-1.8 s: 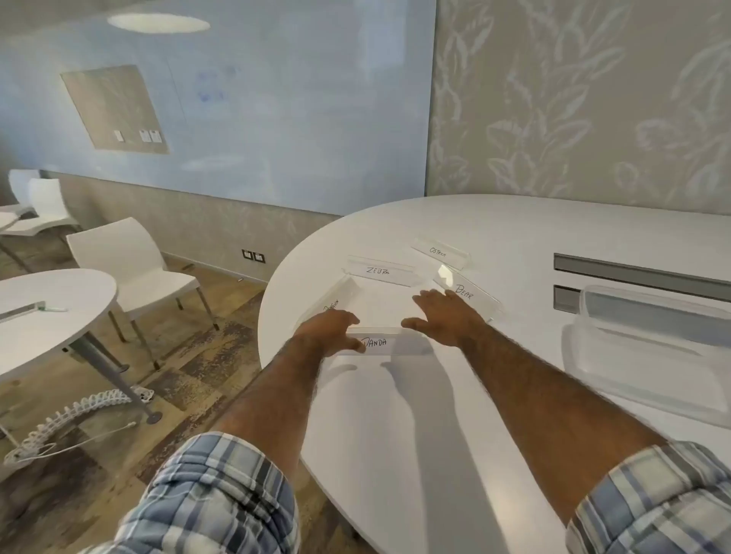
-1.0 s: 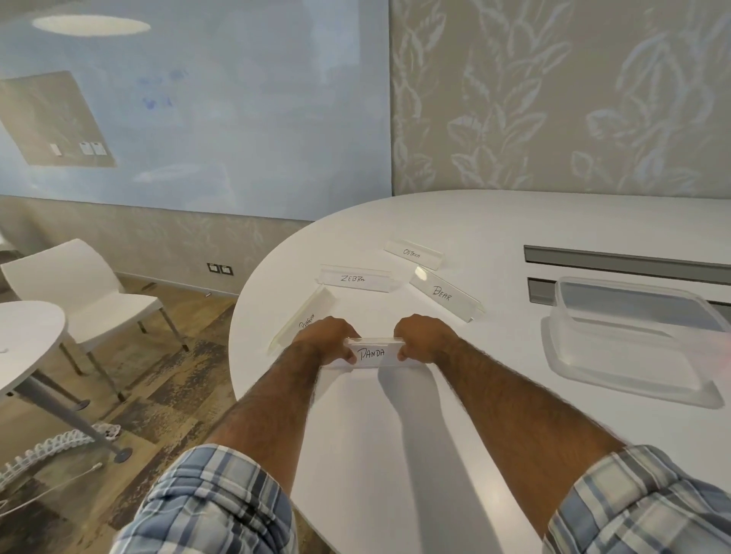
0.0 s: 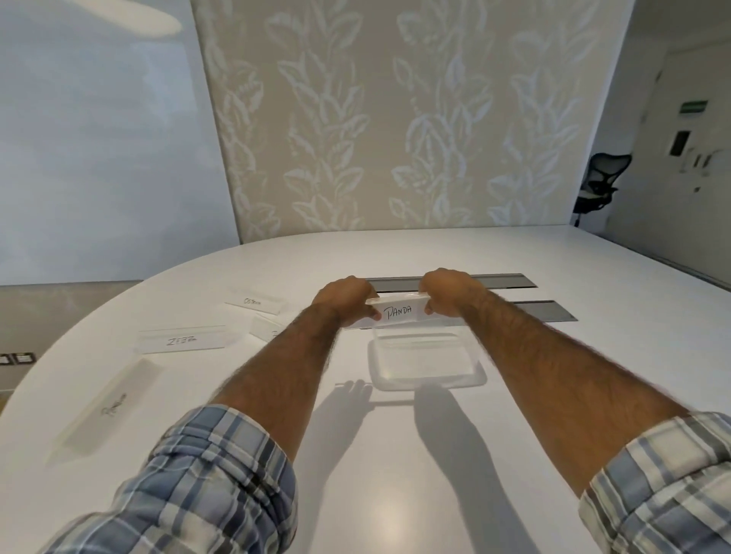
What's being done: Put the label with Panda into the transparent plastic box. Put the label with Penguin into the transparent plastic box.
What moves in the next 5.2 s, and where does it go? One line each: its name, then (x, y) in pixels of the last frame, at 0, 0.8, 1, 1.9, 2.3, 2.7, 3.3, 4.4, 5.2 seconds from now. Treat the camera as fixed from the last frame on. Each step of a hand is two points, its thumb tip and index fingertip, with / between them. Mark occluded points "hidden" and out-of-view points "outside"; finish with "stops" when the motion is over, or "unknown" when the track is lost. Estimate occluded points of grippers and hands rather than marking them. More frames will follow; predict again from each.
clear label holder marked Panda: (399, 310) (430, 321) (427, 325) (422, 339) stops
clear label holder marked Penguin: (110, 407) (110, 407) (110, 407) (110, 407) (110, 407) (110, 407) hidden (130, 394) (148, 391)
left hand: (375, 318)/(375, 304) (413, 324)/(409, 312) (410, 329)/(407, 317) (401, 336)/(399, 324) (401, 320)/(399, 314) (336, 295)/(330, 292) (143, 371)/(121, 369) (99, 421)/(91, 404) (109, 408)/(119, 385)
right hand: (429, 311)/(427, 293) (462, 317)/(456, 309) (459, 320)/(453, 315) (451, 336)/(445, 327) (445, 322)/(442, 316) (408, 298)/(412, 296) (255, 322)/(259, 315) (146, 374)/(139, 351) (171, 382)/(168, 367)

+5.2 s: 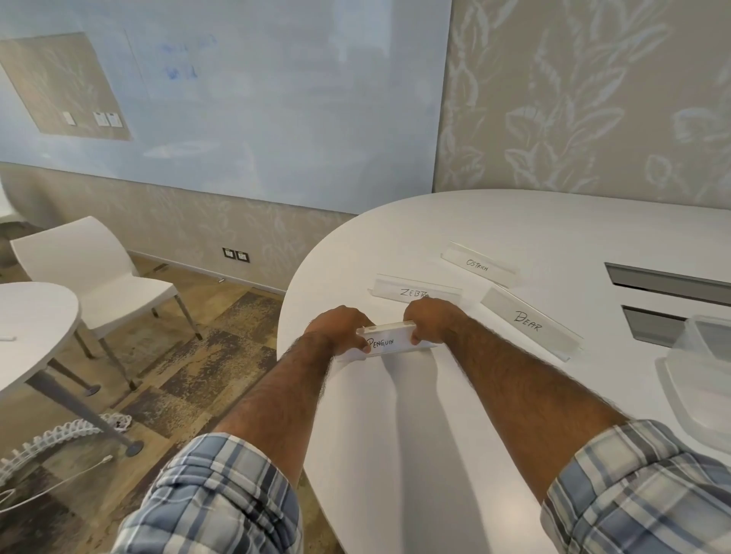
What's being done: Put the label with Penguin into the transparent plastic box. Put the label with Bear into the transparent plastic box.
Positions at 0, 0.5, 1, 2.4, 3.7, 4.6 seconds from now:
clear label holder marked Penguin: (387, 339) (436, 330) (557, 322) outside outside outside
left hand: (366, 351)/(370, 329) (417, 339)/(422, 316) (530, 331)/(533, 311) outside outside (511, 309)/(517, 281)
right hand: (417, 341)/(410, 322) (472, 335)/(466, 314) (605, 336)/(597, 315) outside outside (590, 323)/(611, 312)

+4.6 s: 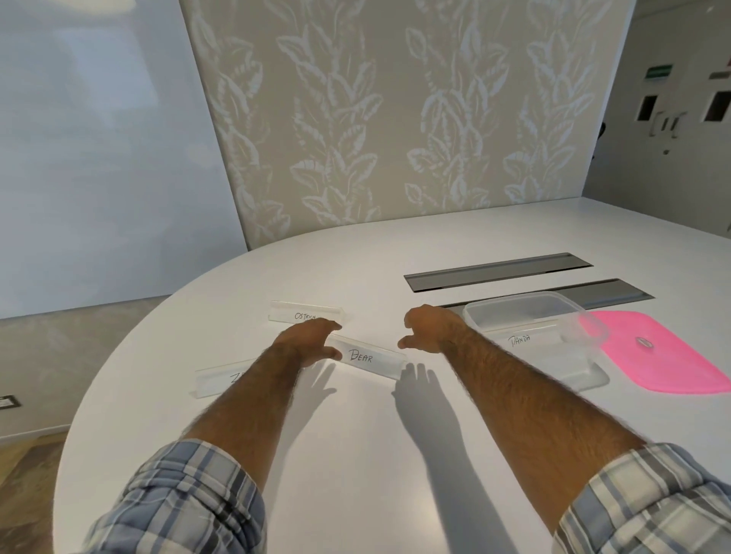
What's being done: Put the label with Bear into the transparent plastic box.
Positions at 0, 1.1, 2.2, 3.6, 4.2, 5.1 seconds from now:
clear label holder marked Bear: (365, 356) (365, 360) (466, 307) (521, 326) (517, 336) hidden
left hand: (339, 354)/(337, 324) (342, 361)/(352, 344) (440, 312)/(441, 295) (505, 328)/(497, 314) (503, 335)/(495, 320) (420, 310)/(407, 295)
right hand: (400, 342)/(411, 325) (388, 368)/(392, 352) (503, 308)/(495, 291) (558, 321)/(541, 308) (552, 330)/(532, 318) (471, 302)/(467, 276)

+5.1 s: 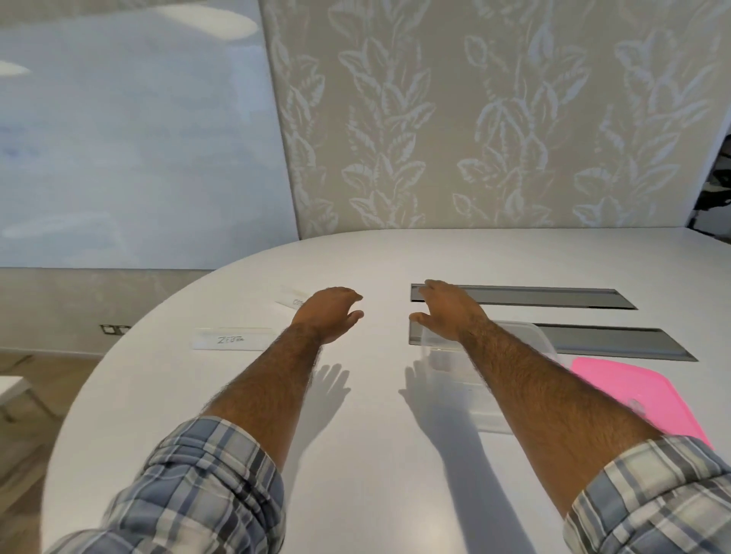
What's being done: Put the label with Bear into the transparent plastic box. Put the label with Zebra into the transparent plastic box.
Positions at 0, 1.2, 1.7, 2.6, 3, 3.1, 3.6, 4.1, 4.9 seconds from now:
clear label holder marked Zebra: (232, 339) (232, 339) (227, 340) (232, 343) (246, 326) (259, 321) (353, 321) (470, 341) (487, 365)
left hand: (355, 311)/(354, 297) (197, 331)/(204, 305) (207, 341)/(215, 327) (204, 346)/(216, 332) (218, 332)/(228, 320) (227, 328)/(239, 315) (327, 330)/(334, 315) (434, 347)/(438, 330) (454, 359)/(452, 350)
right hand: (408, 314)/(419, 288) (244, 321)/(263, 305) (240, 339)/(260, 325) (253, 341)/(258, 329) (272, 325)/(276, 311) (283, 322)/(287, 308) (387, 324)/(387, 307) (504, 347)/(501, 329) (520, 368)/(515, 349)

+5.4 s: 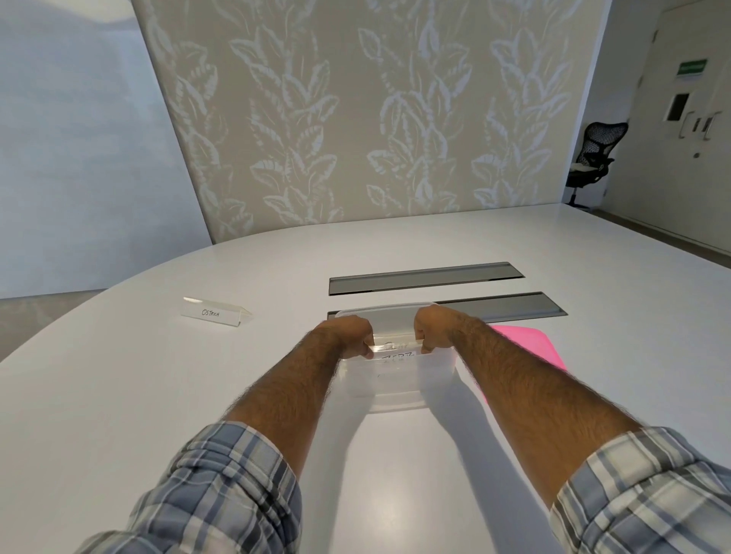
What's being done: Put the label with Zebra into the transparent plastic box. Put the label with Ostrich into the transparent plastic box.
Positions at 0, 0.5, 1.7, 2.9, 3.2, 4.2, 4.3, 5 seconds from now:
clear label holder marked Zebra: (396, 355) (397, 369) hidden hidden (397, 370) stops
clear label holder marked Ostrich: (211, 312) (211, 312) (211, 312) (211, 312) (216, 313) (205, 329) (204, 324) (237, 300)
left hand: (369, 354)/(368, 345) (364, 355)/(362, 357) (269, 322)/(263, 289) (173, 304)/(175, 280) (194, 310)/(200, 289) (178, 325)/(189, 317) (176, 322)/(188, 313) (211, 302)/(222, 289)
right hand: (425, 350)/(425, 339) (426, 346)/(427, 349) (308, 309)/(330, 270) (209, 310)/(236, 287) (217, 308)/(243, 296) (222, 328)/(227, 316) (221, 325)/(226, 312) (267, 305)/(270, 285)

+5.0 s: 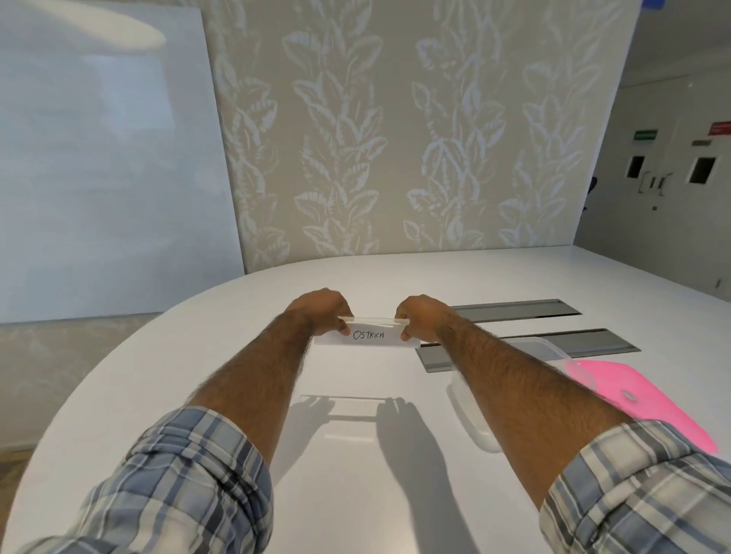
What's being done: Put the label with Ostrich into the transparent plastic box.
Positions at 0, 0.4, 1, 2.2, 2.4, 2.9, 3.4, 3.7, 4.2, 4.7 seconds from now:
clear label holder marked Ostrich: (370, 334) (467, 347) (537, 360) (537, 400) (537, 404) (538, 405) (538, 405) (538, 405) (538, 405) hidden
left hand: (348, 335)/(351, 321) (447, 352)/(441, 336) (515, 365)/(506, 350) (509, 392)/(506, 383) (508, 391)/(507, 386) (524, 363)/(504, 367) (508, 341)/(472, 313) (502, 338)/(462, 304) (555, 336)/(512, 299) (662, 350)/(621, 315)
right hand: (410, 339)/(404, 319) (510, 347)/(497, 327) (570, 357)/(558, 342) (566, 374)/(559, 373) (565, 375)/(557, 375) (548, 369)/(542, 355) (529, 347)/(529, 304) (530, 341)/(528, 299) (618, 336)/(623, 296) (723, 354)/(728, 321)

